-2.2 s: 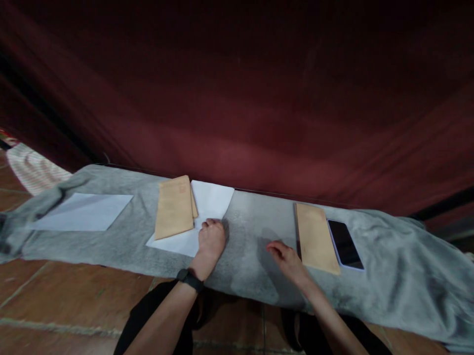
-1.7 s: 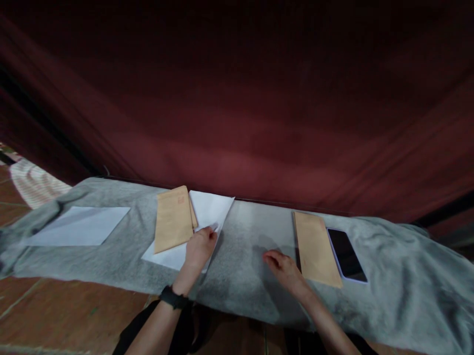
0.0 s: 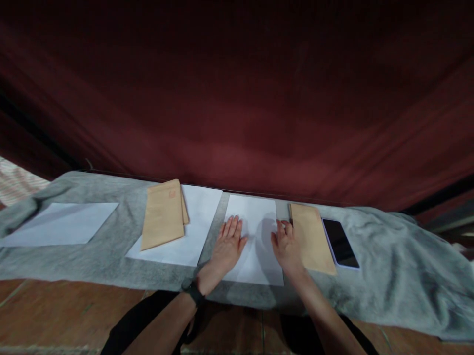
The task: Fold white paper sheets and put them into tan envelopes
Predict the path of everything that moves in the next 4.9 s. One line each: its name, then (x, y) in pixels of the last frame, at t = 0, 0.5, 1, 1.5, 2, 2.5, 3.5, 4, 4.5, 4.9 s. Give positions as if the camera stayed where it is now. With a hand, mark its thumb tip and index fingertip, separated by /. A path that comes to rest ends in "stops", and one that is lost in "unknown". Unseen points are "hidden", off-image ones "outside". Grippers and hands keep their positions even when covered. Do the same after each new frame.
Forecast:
left hand: (244, 238)/(242, 222) (241, 242)/(237, 225) (224, 233)/(230, 218) (232, 233)/(234, 220) (249, 249)/(240, 229) (239, 247)/(234, 228) (244, 234)/(244, 218) (246, 213)/(250, 203) (240, 210)/(237, 199) (247, 231)/(249, 218)
right hand: (273, 234)/(273, 221) (255, 246)/(262, 230) (262, 247)/(266, 231) (252, 251)/(254, 233) (258, 252)/(263, 235) (265, 254)/(270, 235) (261, 238)/(264, 222) (251, 214)/(253, 205) (263, 211)/(271, 203) (252, 230)/(253, 218)

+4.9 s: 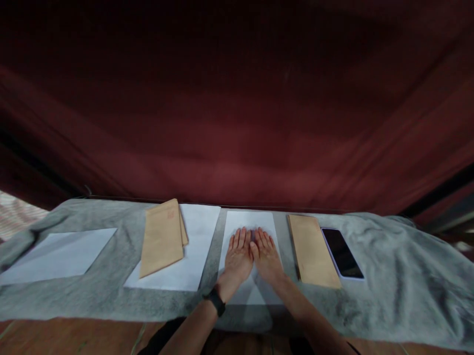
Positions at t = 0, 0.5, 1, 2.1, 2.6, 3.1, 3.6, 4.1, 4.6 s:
left hand: (248, 247)/(249, 233) (245, 261)/(242, 242) (239, 260)/(234, 240) (243, 262)/(239, 242) (247, 239)/(251, 226) (239, 232)/(234, 220) (242, 234)/(241, 221) (231, 232)/(228, 221) (231, 241)/(227, 232)
right hand: (252, 245)/(253, 233) (257, 264)/(262, 244) (262, 264)/(271, 243) (261, 264)/(266, 244) (254, 239)/(253, 228) (262, 230)/(267, 221) (251, 233)/(252, 222) (266, 232)/(272, 222) (277, 241)/(276, 234)

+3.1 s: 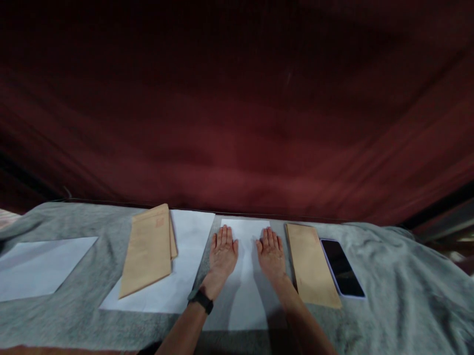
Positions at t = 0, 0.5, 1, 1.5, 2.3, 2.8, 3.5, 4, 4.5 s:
white paper sheet: (247, 265) (245, 266) (245, 265) (245, 264) (243, 262) (250, 245) (249, 249) (248, 254) (247, 255)
left hand: (234, 242)/(229, 228) (237, 244)/(237, 230) (226, 242)/(222, 230) (225, 253)/(221, 242) (221, 258)/(218, 245) (219, 265)/(223, 256) (229, 263)/(221, 266) (224, 268)/(220, 264) (222, 269)/(220, 259)
right hand: (259, 242)/(264, 230) (246, 244)/(248, 231) (263, 243)/(269, 231) (274, 254)/(273, 245) (279, 284)/(264, 263) (274, 264)/(270, 261) (275, 263)/(277, 248) (276, 266)/(279, 246) (267, 264)/(267, 247)

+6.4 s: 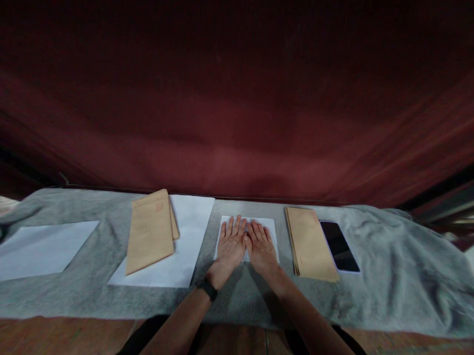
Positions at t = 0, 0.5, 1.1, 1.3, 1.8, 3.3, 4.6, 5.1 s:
left hand: (241, 236)/(245, 222) (238, 234)/(233, 220) (244, 243)/(245, 225) (243, 243)/(242, 226) (233, 241)/(226, 225) (225, 239)/(216, 216) (243, 239)/(236, 223) (226, 233)/(221, 216)
right hand: (248, 238)/(247, 226) (255, 238)/(261, 223) (252, 242)/(252, 227) (250, 242)/(252, 227) (253, 240)/(261, 225) (249, 246)/(250, 229) (257, 245)/(265, 229) (254, 249)/(260, 231)

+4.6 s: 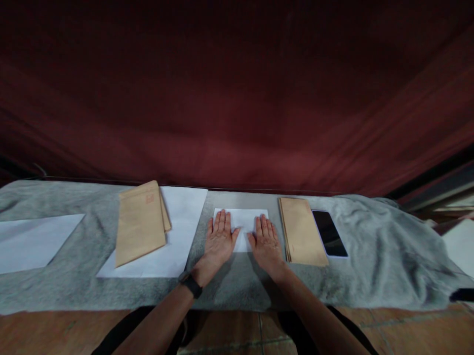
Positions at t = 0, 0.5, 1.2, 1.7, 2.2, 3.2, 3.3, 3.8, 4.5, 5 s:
white paper sheet: (241, 230) (239, 231) (258, 205) (241, 227) (238, 233) stops
left hand: (236, 229)/(229, 214) (219, 224)/(214, 207) (217, 210)/(223, 209) (224, 225)/(213, 206) (217, 222)/(214, 201) (245, 236)/(239, 219) (243, 235)/(235, 218) (228, 233)/(221, 218) (237, 233)/(240, 217) (231, 231)/(228, 215)
right hand: (250, 235)/(258, 219) (247, 238)/(254, 221) (265, 219)/(255, 209) (268, 227)/(270, 221) unknown

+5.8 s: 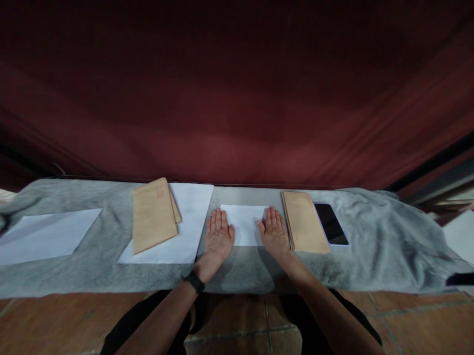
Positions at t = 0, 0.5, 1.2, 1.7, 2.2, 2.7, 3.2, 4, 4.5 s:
left hand: (230, 228)/(225, 213) (239, 242)/(237, 224) (245, 227)/(246, 212) (242, 224)/(239, 211) (244, 233)/(243, 217) (232, 225)/(236, 210) (249, 238)/(252, 225) (242, 231)/(244, 218) (226, 220)/(222, 203)
right hand: (258, 223)/(266, 210) (248, 239)/(252, 222) (252, 227)/(252, 215) (257, 216)/(257, 206) (260, 213)/(260, 211) (262, 219)/(262, 221) (261, 235)/(260, 234) (254, 224)/(248, 217) (251, 225)/(247, 219)

